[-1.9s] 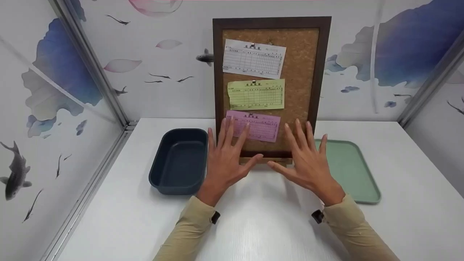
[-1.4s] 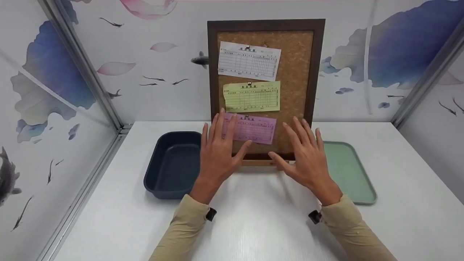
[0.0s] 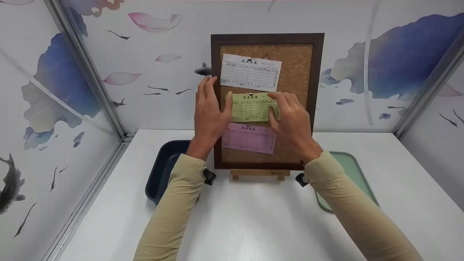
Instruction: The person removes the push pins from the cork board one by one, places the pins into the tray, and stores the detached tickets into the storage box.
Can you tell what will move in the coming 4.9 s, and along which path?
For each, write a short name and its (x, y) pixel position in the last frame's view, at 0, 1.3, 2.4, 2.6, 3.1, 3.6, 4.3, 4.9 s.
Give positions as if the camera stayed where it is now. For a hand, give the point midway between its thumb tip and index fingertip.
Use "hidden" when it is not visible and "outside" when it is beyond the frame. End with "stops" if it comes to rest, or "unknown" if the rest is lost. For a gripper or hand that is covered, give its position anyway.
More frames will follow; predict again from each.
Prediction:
left hand: (227, 87) (231, 74) (231, 69) (229, 70) (226, 70) stops
right hand: (273, 103) (263, 82) (260, 72) (259, 70) (257, 67) (254, 64) stops

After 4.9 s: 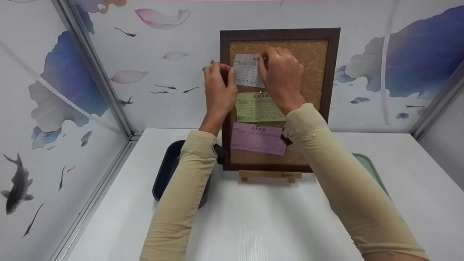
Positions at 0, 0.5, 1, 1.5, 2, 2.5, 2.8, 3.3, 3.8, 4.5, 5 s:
white paper ticket: (257, 71) (257, 71) (258, 73) (259, 72) (256, 74) (253, 76) (250, 78) (247, 96) (244, 118) (235, 121) (228, 143)
left hand: (235, 71) (235, 72) (235, 72) (233, 73) (229, 75) (227, 81) (226, 88) (218, 106) (214, 117) (208, 121) (207, 124)
right hand: (265, 59) (266, 60) (266, 62) (269, 65) (271, 71) (276, 83) (285, 89) (315, 106) (331, 126) (349, 135) (354, 138)

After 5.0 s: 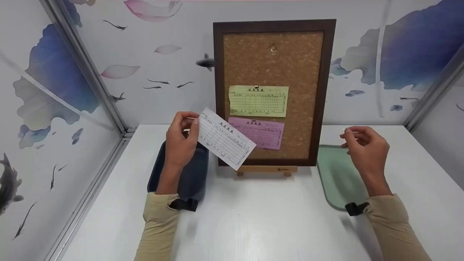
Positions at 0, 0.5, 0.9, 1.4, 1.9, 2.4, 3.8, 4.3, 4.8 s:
white paper ticket: (223, 138) (196, 155) (191, 157) (186, 159) (179, 173) (182, 175) (177, 178) stops
small metal push pin: hidden hidden hidden (344, 160) hidden hidden (339, 170) stops
left hand: (202, 120) (181, 134) (174, 141) (172, 142) (176, 149) (185, 156) (194, 153) (203, 144) (220, 135)
right hand: (349, 132) (344, 148) (346, 155) (348, 160) (345, 165) (344, 170) (347, 170) (351, 155) (346, 144)

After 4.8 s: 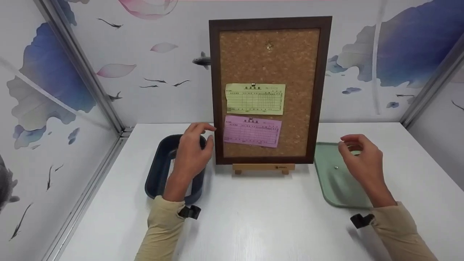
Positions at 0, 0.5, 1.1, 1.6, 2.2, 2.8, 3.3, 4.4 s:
left hand: (217, 134) (226, 121) (228, 109) (229, 98) stops
right hand: (343, 141) (321, 134) (288, 115) (270, 101) (260, 92) (258, 88) stops

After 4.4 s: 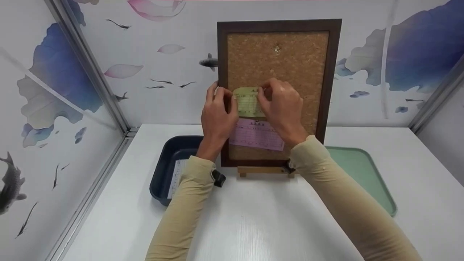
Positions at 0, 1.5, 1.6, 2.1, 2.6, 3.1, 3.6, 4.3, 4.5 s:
yellow-green paper ticket: (257, 102) (258, 103) (258, 103) (261, 102) (260, 103) (261, 112) (255, 120) (224, 122) (216, 131)
left hand: (237, 99) (236, 100) (236, 100) (237, 100) (236, 101) (236, 114) (229, 123) (200, 125) (194, 129)
right hand: (265, 90) (266, 93) (266, 93) (271, 94) (283, 96) (308, 107) (337, 125) (362, 145) (363, 150)

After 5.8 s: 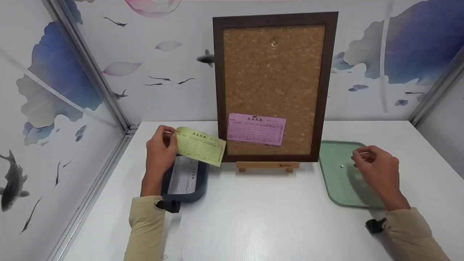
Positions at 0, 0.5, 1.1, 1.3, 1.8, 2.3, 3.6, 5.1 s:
yellow-green paper ticket: (200, 146) (193, 153) (181, 171) (178, 171) (182, 174) stops
left hand: (180, 134) (176, 136) (177, 145) (179, 145) (187, 145) (193, 145) (200, 133) (238, 121)
right hand: (356, 153) (354, 160) (352, 167) (352, 168) (352, 169) (350, 169) (353, 152) (270, 126)

